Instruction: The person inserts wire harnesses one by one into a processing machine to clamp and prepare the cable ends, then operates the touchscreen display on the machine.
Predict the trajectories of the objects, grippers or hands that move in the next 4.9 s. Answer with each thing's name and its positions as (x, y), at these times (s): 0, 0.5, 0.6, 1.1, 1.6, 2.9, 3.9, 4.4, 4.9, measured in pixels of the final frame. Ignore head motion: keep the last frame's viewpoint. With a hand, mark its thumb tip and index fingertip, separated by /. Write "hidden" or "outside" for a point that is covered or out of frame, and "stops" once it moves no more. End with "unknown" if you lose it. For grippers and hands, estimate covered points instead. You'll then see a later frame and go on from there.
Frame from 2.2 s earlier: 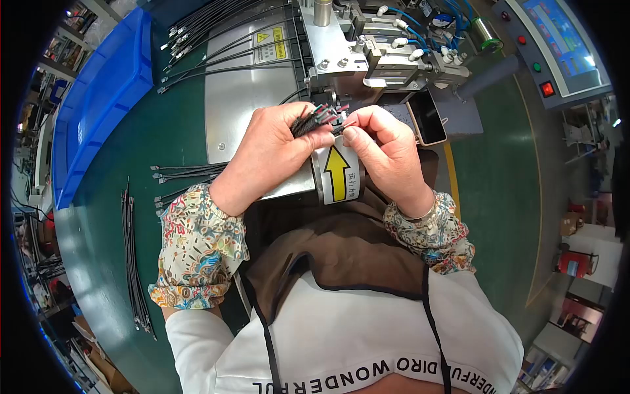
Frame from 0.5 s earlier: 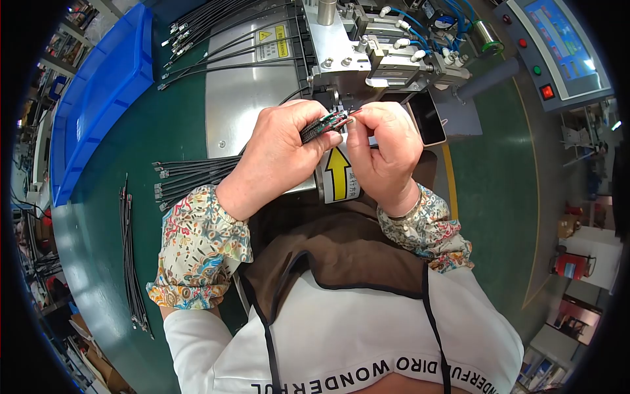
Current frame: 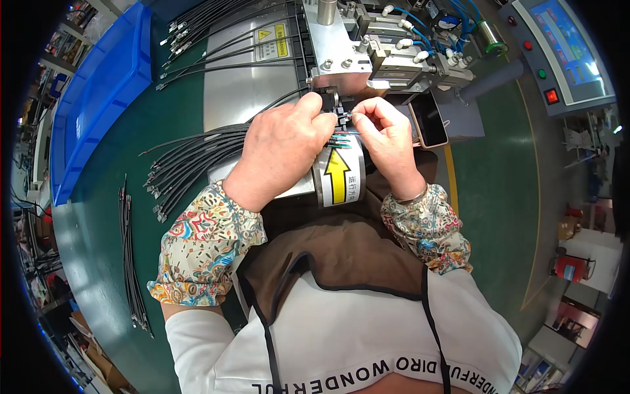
bundle of black cables: (228, 141) (235, 131) (235, 131) (235, 131) (214, 134) (217, 168) (219, 171) (230, 171) (230, 152)
black cable: (219, 131) (221, 120) (220, 119) (221, 121) hidden (233, 120) stops
left hand: (314, 131)/(327, 121) (323, 127)/(329, 121) (323, 129)/(328, 122) (323, 128)/(324, 125) (292, 124)/(302, 115) (328, 131)/(322, 118) (328, 137)/(319, 134) (336, 144)/(325, 140) (312, 138)/(333, 124)
right hand: (354, 114)/(353, 117) (352, 113)/(353, 119) (354, 114)/(357, 116) (356, 108)/(351, 118) (354, 105)/(349, 117) (352, 133)/(352, 129) (347, 129)/(344, 120) (350, 124)/(359, 127) (359, 113)/(359, 117)

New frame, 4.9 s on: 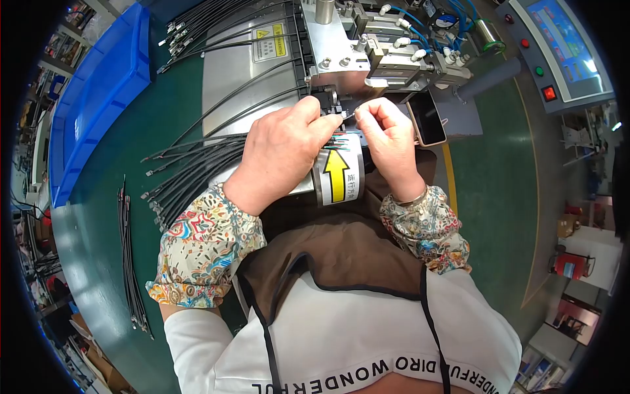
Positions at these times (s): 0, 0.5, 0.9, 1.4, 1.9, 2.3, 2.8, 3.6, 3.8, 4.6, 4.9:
bundle of black cables: (228, 152) (228, 139) (231, 136) (231, 135) (215, 138) (215, 143) (222, 164) (224, 171) (224, 171) (232, 176) (228, 158)
black cable: (219, 138) (216, 130) (215, 127) (211, 126) (213, 126) (224, 111) stops
left hand: (310, 137)/(331, 122) (315, 126)/(324, 116) (319, 127)/(325, 117) (319, 129)/(314, 132) (298, 133)/(308, 121) (297, 125)/(308, 115) (328, 133)/(334, 117) (331, 139)/(316, 136) (328, 141)/(317, 137) (342, 147)/(327, 143) (313, 141)/(332, 126)
right hand: (357, 112)/(357, 116) (352, 112)/(354, 116) (349, 112)/(352, 119) (352, 107)/(351, 114) (351, 105)/(349, 120) (343, 134)/(349, 120) (350, 134)/(354, 132) (349, 133)/(351, 130) (350, 137)/(351, 133) (349, 124)/(355, 126) (362, 112)/(361, 117)

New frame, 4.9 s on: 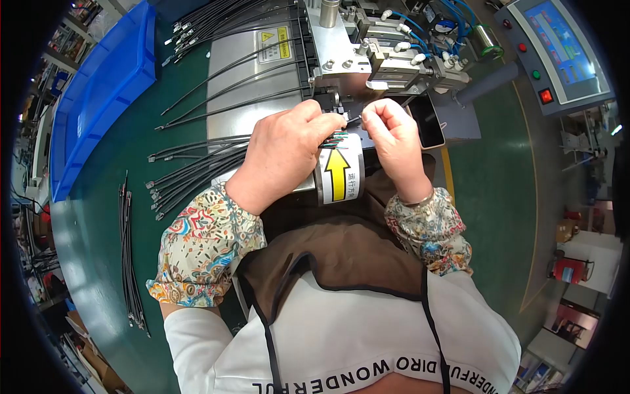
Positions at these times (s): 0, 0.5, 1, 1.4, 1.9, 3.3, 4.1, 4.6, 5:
bundle of black cables: (232, 155) (232, 142) (236, 132) (236, 133) (237, 137) (226, 134) (219, 173) (229, 169) (226, 171)
black cable: (226, 141) (226, 130) (229, 119) (228, 120) (229, 120) (228, 119) (234, 103) stops
left hand: (315, 141)/(334, 126) (314, 126)/(325, 118) (321, 126)/(326, 119) (322, 127)/(324, 121) (324, 129)/(322, 128) (313, 130)/(316, 126) (330, 131)/(330, 129) (334, 138)/(330, 132) (332, 145)/(326, 142)
right hand: (363, 113)/(362, 118) (353, 112)/(353, 118) (353, 110)/(356, 122) (352, 111)/(352, 119) (354, 109)/(359, 109) (352, 109)/(350, 122) (349, 135)/(355, 134) (352, 129)/(352, 124) (355, 131)/(354, 127)

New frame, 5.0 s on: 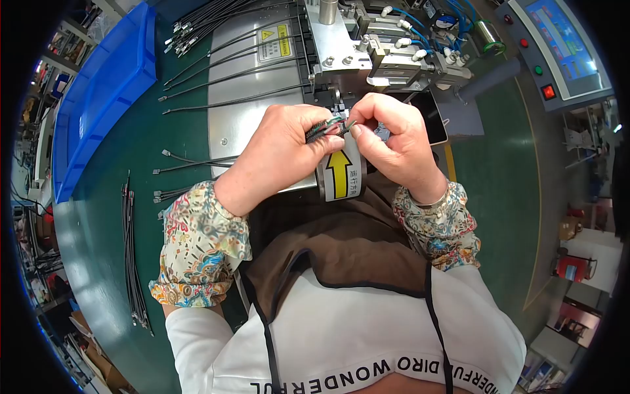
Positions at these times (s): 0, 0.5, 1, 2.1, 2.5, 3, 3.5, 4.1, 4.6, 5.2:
bundle of black cables: (226, 169) (232, 169) (234, 156) (241, 143) (240, 138) (242, 131) (242, 127) (210, 124) (219, 167) (232, 164)
black cable: hidden hidden (229, 145) (233, 129) (229, 123) (229, 113) (231, 109) (235, 118) (239, 128) (239, 128)
left hand: (333, 143)/(327, 139) (326, 134)/(317, 130) (317, 133)/(336, 120) (328, 130)/(340, 116) (328, 126)/(338, 114) (330, 124)/(330, 121) (330, 121)/(337, 113) (290, 110)/(299, 101) (323, 121)/(323, 124) (335, 137)/(328, 130)
right hand: (356, 128)/(355, 124) (344, 130)/(354, 129) (358, 111)/(360, 116) (357, 111)/(357, 113) (354, 111)/(356, 115) (358, 103)/(357, 108) (353, 102)/(352, 112) (357, 101)/(354, 111) (353, 128)/(360, 128) (351, 132)/(351, 128)

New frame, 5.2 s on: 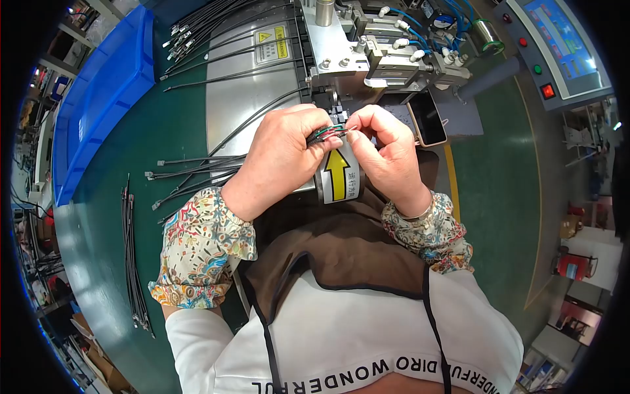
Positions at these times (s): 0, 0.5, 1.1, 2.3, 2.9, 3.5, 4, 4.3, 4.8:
bundle of black cables: (230, 167) (229, 172) (233, 170) (238, 139) (210, 137) (216, 157) (228, 164) (229, 159) (233, 167)
black cable: hidden hidden (225, 160) (228, 125) (230, 124) stops
left hand: (332, 140)/(325, 133) (332, 142)/(316, 141) (327, 141)/(332, 130) (328, 124)/(335, 116) (291, 110)/(297, 103) (317, 112)/(317, 104) (327, 132)/(325, 128) (325, 129)/(326, 126) (332, 133)/(327, 131)
right hand: (349, 135)/(348, 130) (346, 138)/(351, 134) (358, 123)/(365, 123) (351, 106)/(349, 112) (344, 119)/(349, 107) (345, 126)/(350, 126) (349, 130)/(347, 125) (352, 133)/(349, 128) (347, 123)/(354, 123)

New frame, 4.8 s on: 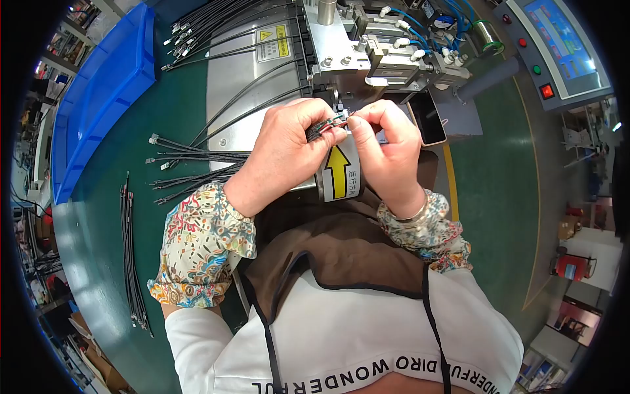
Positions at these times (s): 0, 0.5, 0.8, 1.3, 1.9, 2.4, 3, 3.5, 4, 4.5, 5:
bundle of black cables: (234, 164) (233, 140) (235, 137) (240, 134) (220, 139) (230, 158) (230, 158) (233, 152) (238, 157) (237, 140) (238, 135)
black cable: hidden (227, 129) (228, 127) (232, 125) (223, 128) (229, 104) stops
black cable: hidden hidden hidden hidden hidden hidden hidden hidden (233, 149) (231, 131) (232, 127)
left hand: (334, 131)/(329, 129) (316, 124)/(325, 120) (318, 123)/(329, 115) (325, 124)/(329, 118) (302, 128)/(312, 119) (327, 138)/(330, 128) (336, 132)/(331, 125) (327, 135)/(326, 127) (333, 139)/(337, 131) (322, 129)/(334, 116) (326, 126)/(334, 115)
right hand: (349, 120)/(356, 120) (355, 111)/(357, 113) (354, 108)/(356, 113) (357, 101)/(358, 104) (352, 103)/(350, 117) (338, 134)/(341, 128) (350, 127)/(354, 121) (351, 131)/(354, 129) (361, 125)/(363, 137) (355, 110)/(356, 111) (352, 102)/(353, 109)

